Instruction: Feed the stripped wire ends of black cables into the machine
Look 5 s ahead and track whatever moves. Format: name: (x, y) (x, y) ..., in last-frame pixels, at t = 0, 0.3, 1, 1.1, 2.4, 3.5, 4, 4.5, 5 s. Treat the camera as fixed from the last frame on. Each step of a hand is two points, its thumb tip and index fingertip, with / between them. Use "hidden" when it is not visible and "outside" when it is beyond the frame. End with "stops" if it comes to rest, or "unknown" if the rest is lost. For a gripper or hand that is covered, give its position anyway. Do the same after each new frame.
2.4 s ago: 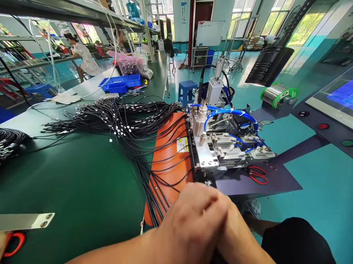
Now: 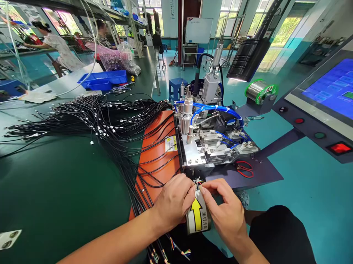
left hand: (194, 187)/(194, 194) (195, 187)/(195, 194) (196, 190)/(196, 194) (196, 190)/(196, 195) (197, 191)/(195, 196) (198, 192)/(194, 198) (190, 188)/(198, 185) (187, 187)/(196, 184) (187, 186)/(195, 185)
right hand: (205, 190)/(202, 190) (205, 189)/(202, 191) (207, 184)/(203, 183) (206, 184)/(202, 184) (206, 187)/(203, 192) (205, 182)/(205, 190) (203, 176)/(203, 184) stops

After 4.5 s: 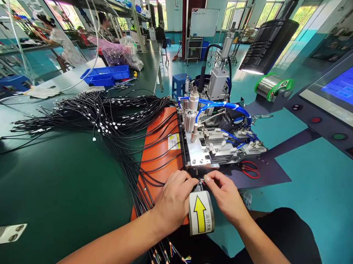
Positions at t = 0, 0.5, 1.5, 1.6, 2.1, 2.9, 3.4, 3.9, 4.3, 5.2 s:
black cable with stripped wire ends: (199, 181) (199, 181) (199, 181) (200, 180) (199, 181) (200, 181) (198, 179) (193, 181) (175, 171) (175, 171)
left hand: (191, 187)/(199, 185) (190, 186)/(199, 186) (193, 187)/(198, 187) (192, 186)/(198, 187) (192, 187)/(198, 187) (192, 187)/(198, 188) (190, 186)/(193, 189) (185, 185)/(189, 186) (158, 143)/(163, 142) unknown
right hand: (206, 176)/(207, 184) (206, 176)/(205, 184) (207, 177)/(205, 182) (207, 176)/(205, 182) (205, 182)/(205, 191) (208, 179)/(207, 185) (205, 176)/(205, 185) (205, 174)/(206, 185) (199, 204)/(196, 212) unknown

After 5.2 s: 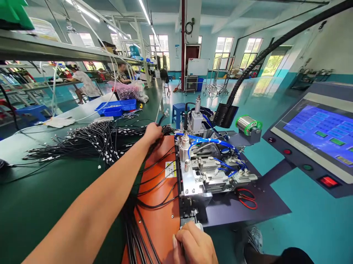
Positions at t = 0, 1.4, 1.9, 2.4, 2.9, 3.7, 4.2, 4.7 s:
bunch of black cables with metal connectors: hidden (171, 213) (170, 217) (168, 225) stops

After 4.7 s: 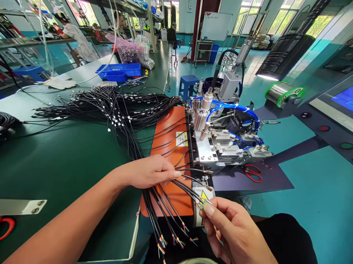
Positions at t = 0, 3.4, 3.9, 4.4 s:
black cable with stripped wire ends: hidden (184, 198) (211, 188) (209, 184)
left hand: (183, 177)/(164, 186) (175, 196)/(173, 202) (209, 191)/(209, 192) (206, 188)/(206, 191)
right hand: (201, 202)/(204, 222) (225, 209)/(218, 219) (233, 195)/(226, 197) (226, 192)/(222, 185)

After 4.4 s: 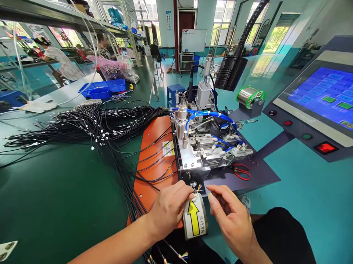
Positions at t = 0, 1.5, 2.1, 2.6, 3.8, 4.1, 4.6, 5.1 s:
right hand: (212, 198)/(207, 191) (201, 193)/(197, 195) (205, 185)/(202, 188) (201, 190)/(196, 193) (200, 191)/(197, 195) (200, 191)/(198, 196) (199, 190)/(200, 198) (203, 192)/(200, 197)

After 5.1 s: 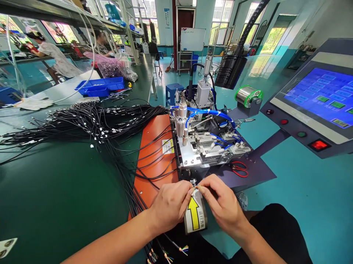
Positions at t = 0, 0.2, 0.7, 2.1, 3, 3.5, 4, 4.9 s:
black cable with stripped wire ends: (195, 188) (196, 187) (196, 187) (195, 186) (190, 183) stops
left hand: (192, 192)/(192, 196) (193, 192)/(193, 194) (193, 192)/(193, 195) (192, 191)/(193, 193) (185, 187)/(189, 186) stops
right hand: (203, 187)/(200, 192) (207, 186)/(203, 190) (203, 187)/(201, 193) (202, 182)/(200, 190) (200, 177)/(198, 183) stops

